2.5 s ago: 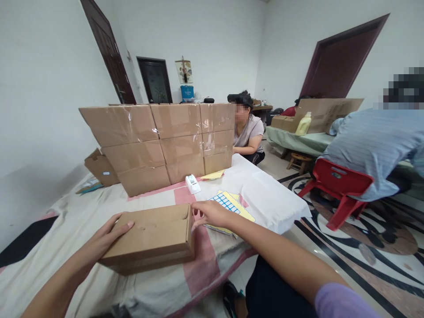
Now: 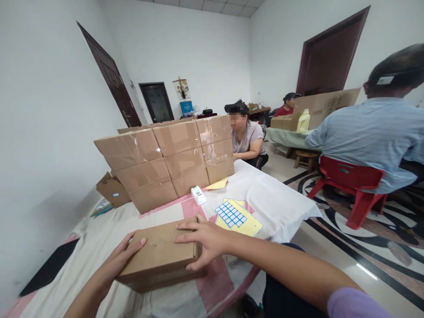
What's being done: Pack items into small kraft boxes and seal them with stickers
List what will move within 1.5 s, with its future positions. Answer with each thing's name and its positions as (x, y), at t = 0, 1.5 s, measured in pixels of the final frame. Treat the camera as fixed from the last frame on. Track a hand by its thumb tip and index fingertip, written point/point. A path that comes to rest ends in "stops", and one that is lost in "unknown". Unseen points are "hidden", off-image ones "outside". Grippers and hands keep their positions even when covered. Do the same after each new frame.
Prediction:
small kraft box: (162, 254) (249, 167)
left hand: (146, 233)/(145, 231) (154, 237)/(152, 227)
right hand: (188, 274)/(173, 243) (245, 171)/(250, 165)

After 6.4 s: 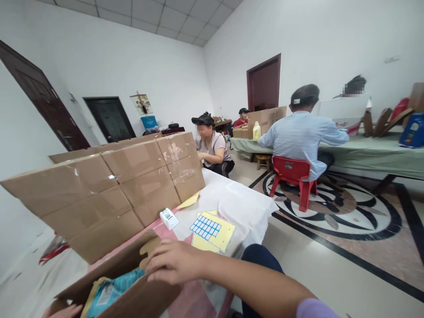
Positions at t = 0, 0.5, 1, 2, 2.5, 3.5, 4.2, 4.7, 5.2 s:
small kraft box: (119, 287) (120, 300) (122, 302) (132, 297) (132, 290) (132, 283) (133, 283) (134, 286) (134, 288)
teal packet: (114, 290) (116, 296) (102, 293) hidden hidden hidden hidden hidden hidden
right hand: (144, 284)/(147, 278) (146, 304)/(133, 262) (143, 277)/(143, 236) (204, 207)/(201, 208) (166, 212)/(169, 213) (164, 214)/(167, 216) (166, 211)/(167, 214) (168, 219)/(171, 221) (169, 220)/(172, 221)

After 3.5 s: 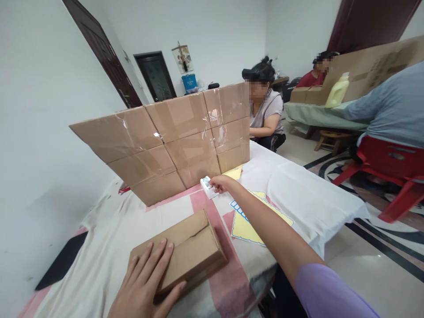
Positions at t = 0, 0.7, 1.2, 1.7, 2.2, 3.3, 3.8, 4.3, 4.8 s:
small kraft box: (179, 254) (180, 253) (180, 254) (180, 255) (180, 254) (180, 262) (174, 274) (173, 277) (172, 284)
piece of clear tape: hidden hidden hidden hidden hidden hidden (176, 245) (167, 244) (167, 246)
right hand: (206, 183)/(208, 186) (207, 181)/(208, 184) (209, 190)/(211, 192) (210, 191)/(212, 192) (209, 193)/(212, 193) (189, 220)/(189, 182) (172, 241)/(169, 208) (182, 237)/(174, 226) (186, 243)/(175, 230)

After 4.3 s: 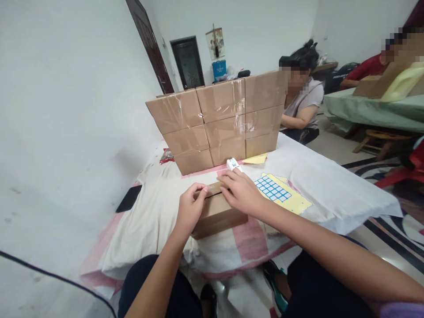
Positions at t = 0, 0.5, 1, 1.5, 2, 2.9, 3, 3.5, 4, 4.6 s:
left hand: (207, 188)/(208, 192) (209, 190)/(208, 197) (216, 192)/(213, 199) (213, 192)/(211, 196) (212, 192)/(213, 196) (206, 187)/(204, 193) (208, 189)/(206, 195) (210, 189)/(208, 197) (209, 192)/(205, 197) (209, 196)/(203, 196)
right hand: (222, 188)/(216, 181) (224, 194)/(215, 185) (216, 202)/(213, 200) (212, 196)/(212, 198) (214, 197)/(213, 199) (216, 200)/(213, 187) stops

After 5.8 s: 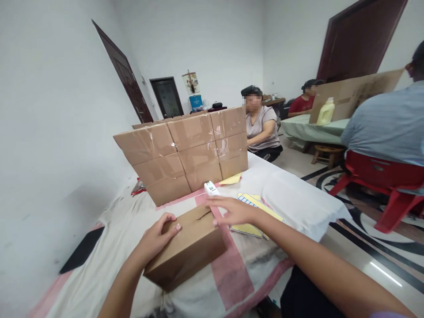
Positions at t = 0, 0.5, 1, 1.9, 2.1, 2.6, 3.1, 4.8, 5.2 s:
small kraft box: (185, 246) (186, 243) (190, 241) (186, 240) (185, 243) (185, 244) (186, 242) (192, 236) (192, 234)
yellow sheet of blue-bordered stickers: (258, 207) (254, 214) (252, 214) (239, 209) (239, 209) (239, 209) (239, 209) (246, 211) (236, 198)
left hand: (179, 225)/(175, 223) (173, 219)/(171, 214) (180, 217)/(178, 212) (170, 222)/(172, 222) (170, 221)/(172, 222) (174, 235)/(178, 237) (184, 260)/(181, 236) (183, 249)/(187, 230) (184, 246)/(189, 229)
right hand: (212, 222)/(204, 202) (251, 211)/(254, 201) (247, 197)/(251, 197) (207, 200)/(202, 192) (192, 233)/(188, 224) (196, 245)/(190, 226) (196, 247)/(190, 230) (256, 209)/(256, 206) (244, 205)/(247, 200)

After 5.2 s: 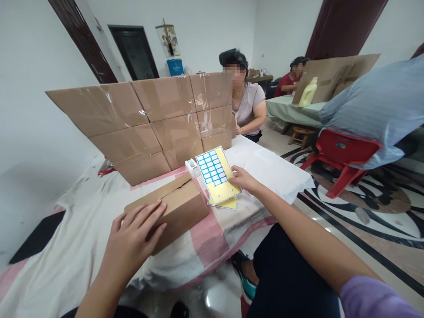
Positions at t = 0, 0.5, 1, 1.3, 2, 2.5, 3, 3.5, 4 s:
yellow sheet of blue-bordered stickers: (217, 174) (217, 166) (231, 165) (232, 167) (216, 188) (202, 190) stops
blue-bordered sticker: hidden hidden hidden hidden (184, 220) (178, 231) (164, 184) (166, 196) (166, 196)
left hand: (160, 223)/(165, 206) (214, 192)/(213, 181) (231, 181)/(225, 168) (229, 182)/(226, 171) (181, 221)/(182, 222) (172, 236)/(178, 235) (146, 188)/(149, 190) (151, 200)/(153, 204) (146, 198)/(150, 201)
right hand: (226, 181)/(228, 176) (223, 178)/(221, 174) (230, 180)/(226, 173) (230, 181)/(227, 174) (208, 197)/(214, 207) (179, 230)/(189, 239) (170, 183)/(166, 186) (170, 195)/(169, 198) (170, 197)/(170, 199)

